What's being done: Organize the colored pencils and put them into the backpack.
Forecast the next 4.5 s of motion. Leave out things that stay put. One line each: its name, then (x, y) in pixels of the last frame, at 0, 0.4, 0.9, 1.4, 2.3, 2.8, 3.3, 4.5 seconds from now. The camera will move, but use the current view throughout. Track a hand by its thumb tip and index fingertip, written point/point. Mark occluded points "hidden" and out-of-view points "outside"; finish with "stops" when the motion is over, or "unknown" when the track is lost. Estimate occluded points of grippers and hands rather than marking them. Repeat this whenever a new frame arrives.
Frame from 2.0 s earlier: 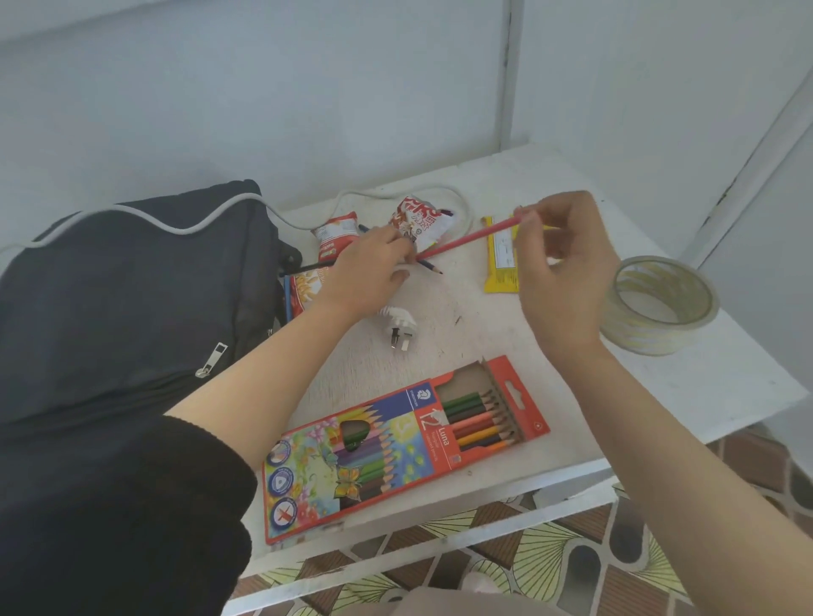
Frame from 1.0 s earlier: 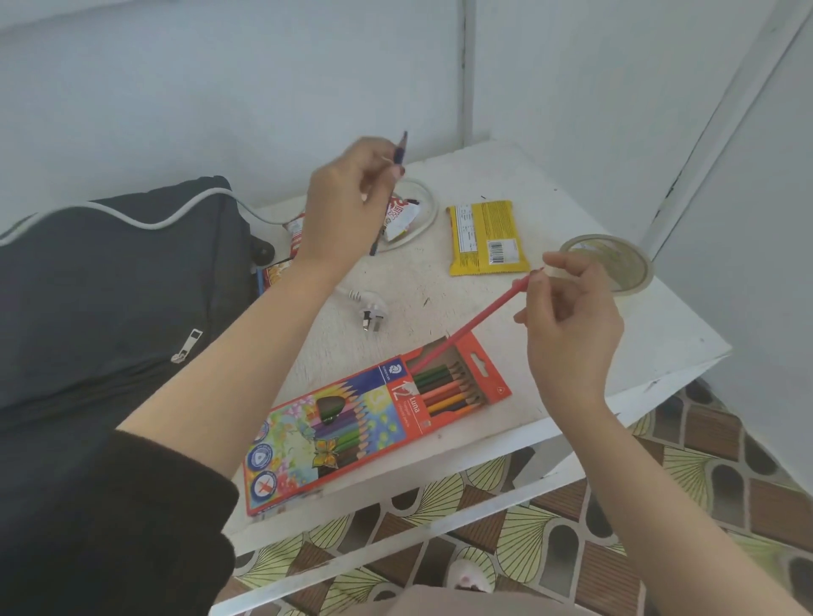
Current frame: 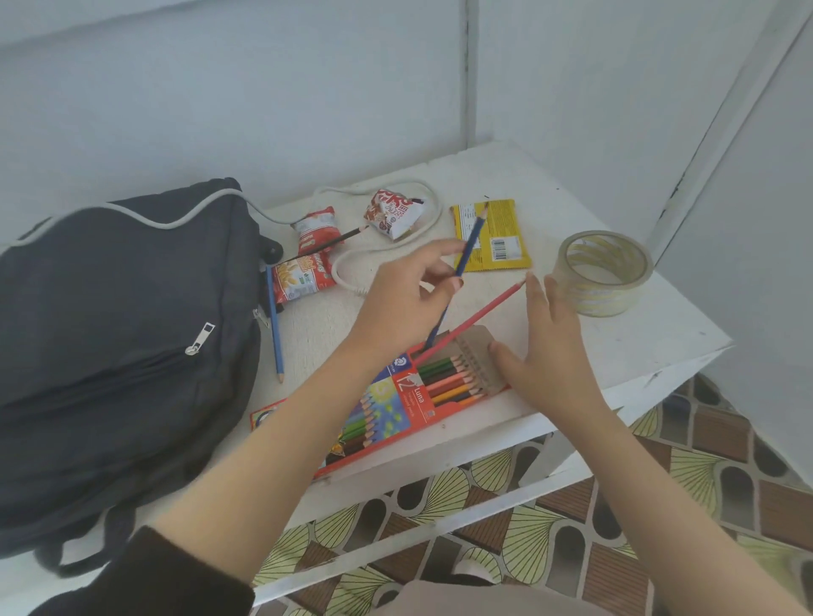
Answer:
red colored pencil: (467, 323) (458, 341) (441, 351) (434, 361) hidden hidden hidden hidden
dark blue colored pencil: (456, 276) (468, 319) (448, 338) (437, 345) (424, 359) stops
black colored pencil: (325, 245) (325, 245) (325, 245) (325, 245) (325, 245) (309, 245) (314, 235) (472, 300)
light blue colored pencil: (274, 324) (274, 324) (274, 324) (274, 324) (274, 324) (269, 323) (282, 327) (427, 278)
left hand: (455, 277)/(470, 241) (457, 324)/(469, 300) (437, 376)/(426, 340) (429, 373)/(422, 354) (314, 325)/(337, 328) (281, 337)/(316, 326) (295, 338)/(311, 336) (424, 268)/(436, 237)
right hand: (492, 336)/(532, 265) (498, 345)/(507, 322) (494, 345)/(506, 316) (480, 348)/(490, 312) (425, 297)/(416, 288) (359, 232)/(354, 217) (363, 213)/(359, 215) (531, 249)/(533, 238)

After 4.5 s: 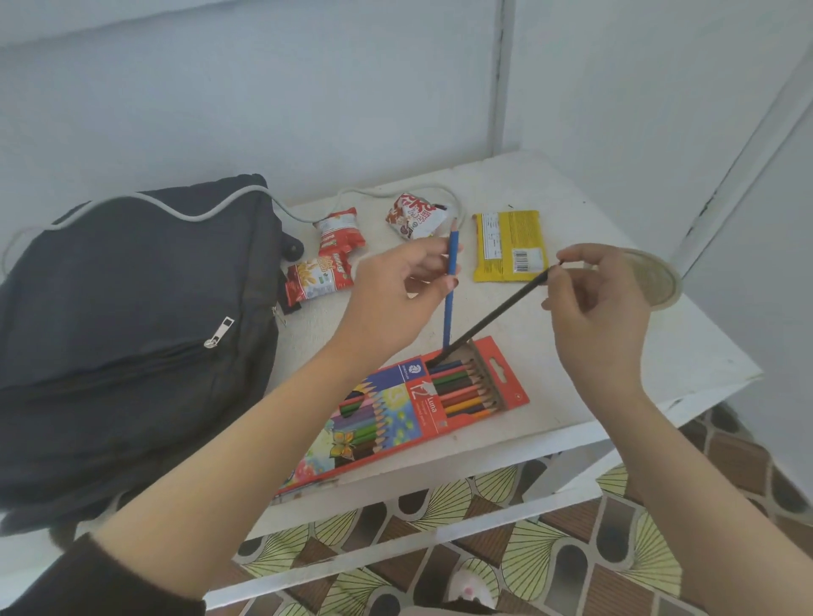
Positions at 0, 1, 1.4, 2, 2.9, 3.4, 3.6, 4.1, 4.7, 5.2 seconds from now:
black colored pencil: (495, 314) (499, 325) (471, 353) (448, 366) (438, 381) stops
light blue colored pencil: (450, 287) (500, 301) (474, 341) (445, 359) (436, 372) stops
red colored pencil box: (396, 411) (396, 411) (396, 411) (383, 430) (384, 412) stops
left hand: (446, 276)/(460, 246) (484, 307)/(503, 279) (455, 340)/(478, 323) (432, 455)/(376, 357) (424, 448)/(408, 356) (421, 439)/(424, 377) (421, 441)/(423, 376) (423, 438)/(432, 378) (423, 438)/(432, 379) (417, 449)/(409, 362)
right hand: (557, 264)/(560, 253) (505, 357)/(554, 284) (497, 362)/(517, 318) (501, 361)/(514, 327) (464, 388)/(478, 345) (459, 386)/(465, 346) (474, 392)/(471, 343) (452, 407)/(478, 365) (444, 420)/(456, 390) (488, 397)/(465, 377)

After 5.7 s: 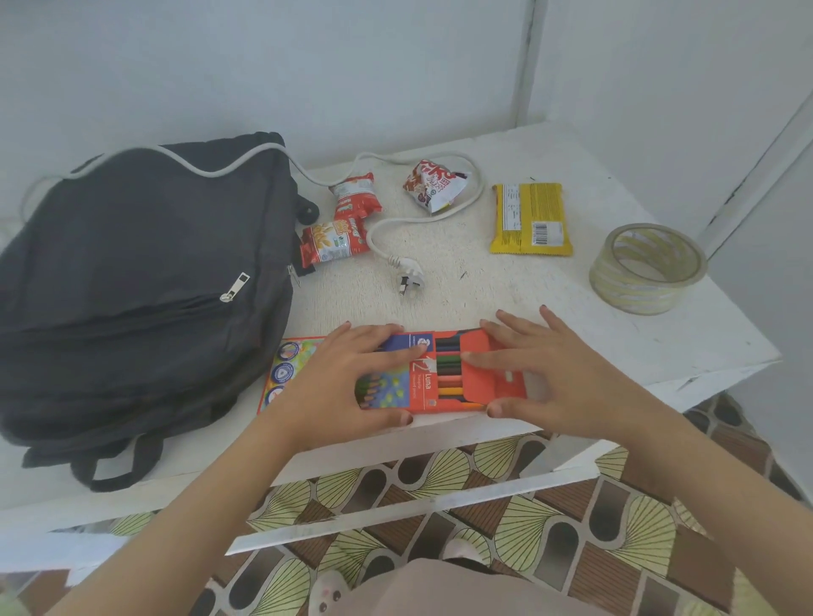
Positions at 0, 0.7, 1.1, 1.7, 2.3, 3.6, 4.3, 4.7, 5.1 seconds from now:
red colored pencil box: (394, 373) (386, 373) (379, 375) (369, 382) (371, 387) (347, 347) (337, 350) (331, 350) (325, 352)
black backpack: (147, 295) (147, 295) (147, 295) (147, 295) (147, 295) (86, 293) (85, 308) (105, 306) (100, 309)
left hand: (417, 413)/(428, 339) (421, 411)/(427, 339) (419, 411)/(426, 342) (419, 424)/(414, 323) (384, 445)/(370, 312) (219, 387)/(253, 352) (107, 336)/(119, 317) (121, 358)/(136, 316) (64, 267)/(45, 202)
right hand: (484, 406)/(456, 349) (458, 406)/(430, 341) (450, 408)/(455, 284) (427, 413)/(435, 282) (437, 424)/(420, 317) (312, 401)/(381, 365) (305, 391)/(374, 355) (302, 390)/(368, 349) (298, 388)/(363, 348)

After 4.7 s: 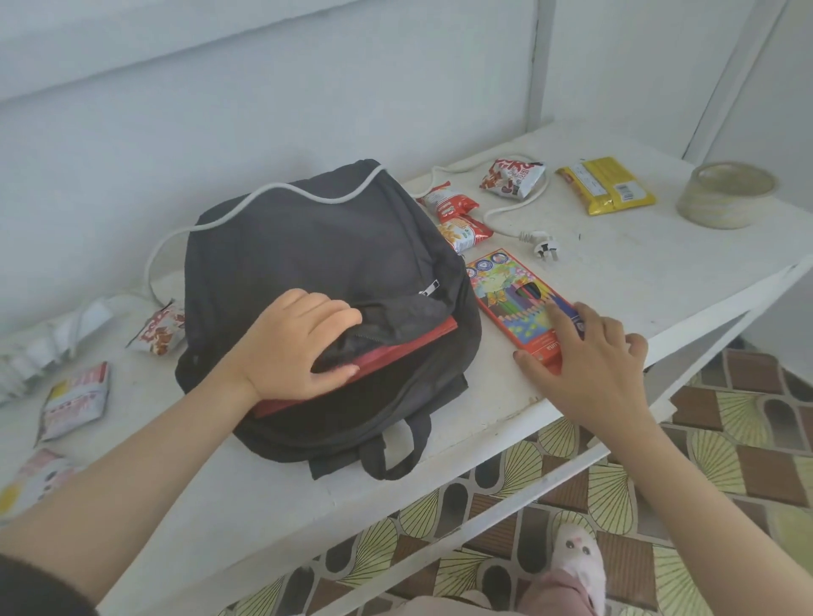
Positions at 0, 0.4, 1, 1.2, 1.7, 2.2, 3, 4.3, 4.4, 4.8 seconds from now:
red colored pencil box: (527, 309) (525, 310) (525, 310) (525, 309) (482, 276) (384, 305) (357, 273) hidden hidden hidden
left hand: (353, 360)/(351, 321) (305, 281)/(295, 221) (312, 310)/(336, 272) (333, 332)/(337, 268) (297, 259)/(310, 202) (283, 210)/(309, 164) (288, 215)/(315, 172) (351, 270)/(337, 253) (413, 278)/(400, 285) (605, 339)/(582, 316)
right hand: (521, 346)/(553, 301) (519, 344)/(551, 301) (519, 348)/(552, 306) (518, 343)/(549, 301) (517, 330)/(515, 304) (386, 349)/(399, 309) (329, 355)/(326, 301) (571, 306)/(531, 301) (616, 286)/(590, 281) (738, 236)/(735, 203)

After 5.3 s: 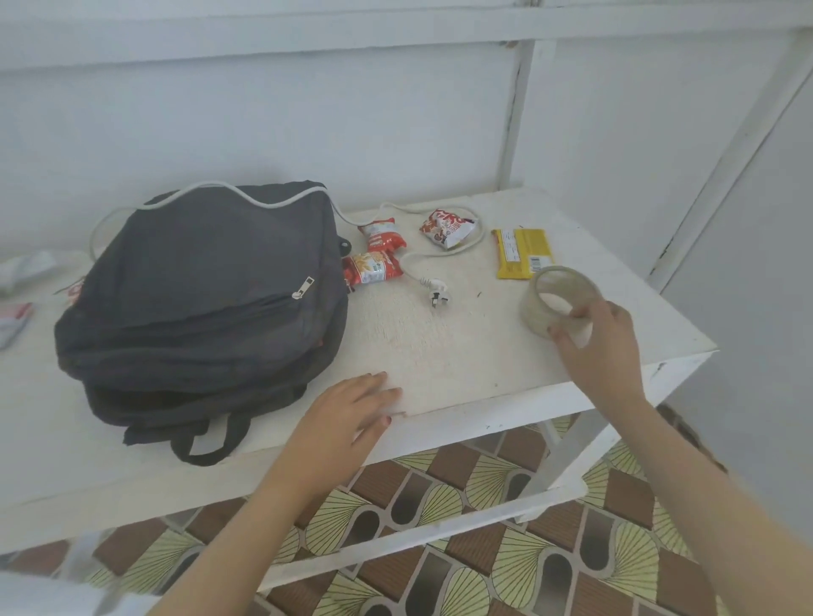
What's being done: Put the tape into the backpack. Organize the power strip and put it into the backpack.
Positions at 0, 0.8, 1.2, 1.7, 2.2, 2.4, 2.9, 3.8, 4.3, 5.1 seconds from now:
black backpack: (210, 307) (210, 307) (213, 302) (217, 308) (229, 307) (233, 309) (260, 301) stops
roll of clear tape: (560, 302) (397, 352) (377, 351) (294, 334) (264, 309) (266, 303) hidden hidden hidden hidden
white power strip with cord: (28, 269) (28, 269) (28, 269) (28, 269) (28, 269) (28, 269) (28, 269) (28, 269) outside outside
left hand: (387, 415)/(400, 389) (209, 384)/(217, 365) (220, 349)/(212, 282) (181, 275)/(182, 205) (157, 249)/(157, 173) (158, 260)/(159, 187) (126, 301)/(122, 279) outside outside outside
right hand: (557, 328)/(571, 311) (391, 382)/(400, 363) (363, 385)/(377, 367) (280, 375)/(289, 356) (248, 333)/(260, 313) (253, 331)/(289, 302) (271, 279)/(289, 244) (61, 209)/(64, 185) (62, 236)/(73, 244) outside

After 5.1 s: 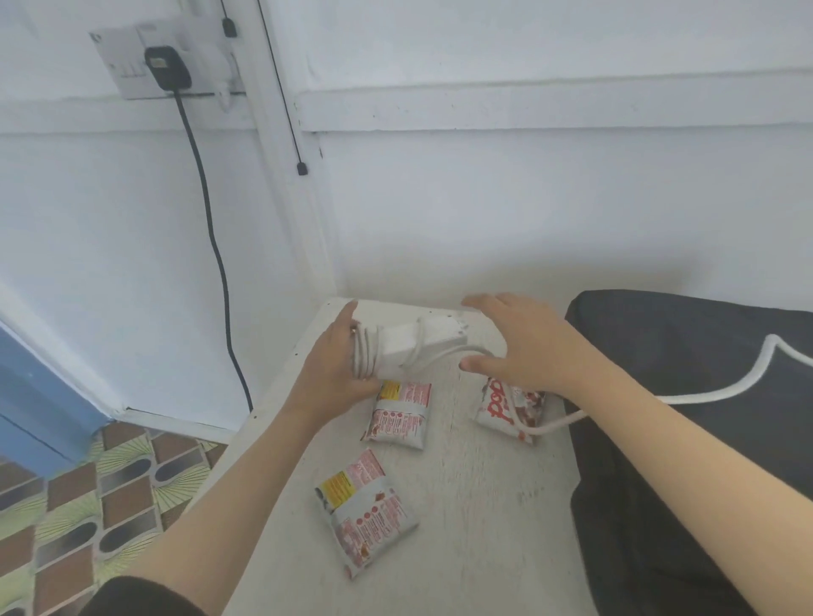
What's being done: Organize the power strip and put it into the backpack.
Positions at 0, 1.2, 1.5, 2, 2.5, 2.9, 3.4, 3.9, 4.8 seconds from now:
white power strip with cord: (419, 345) (443, 346) (442, 348) (454, 350) (463, 361) (453, 377) (454, 379) (448, 394) (435, 333)
left hand: (382, 377)/(355, 300) (385, 365)/(395, 313) (364, 332)/(397, 311) (378, 328)/(403, 306) (420, 404)/(412, 321) (429, 422)/(425, 334) (432, 427)/(420, 346) (436, 454)/(428, 353) (406, 396)/(398, 305)
right hand: (455, 357)/(457, 292) (477, 388)/(451, 299) (467, 392)/(447, 292) (479, 399)/(454, 303) (491, 411)/(455, 320) (473, 417)/(452, 322) (450, 416)/(436, 313) (443, 435)/(426, 339) (530, 246)/(479, 267)

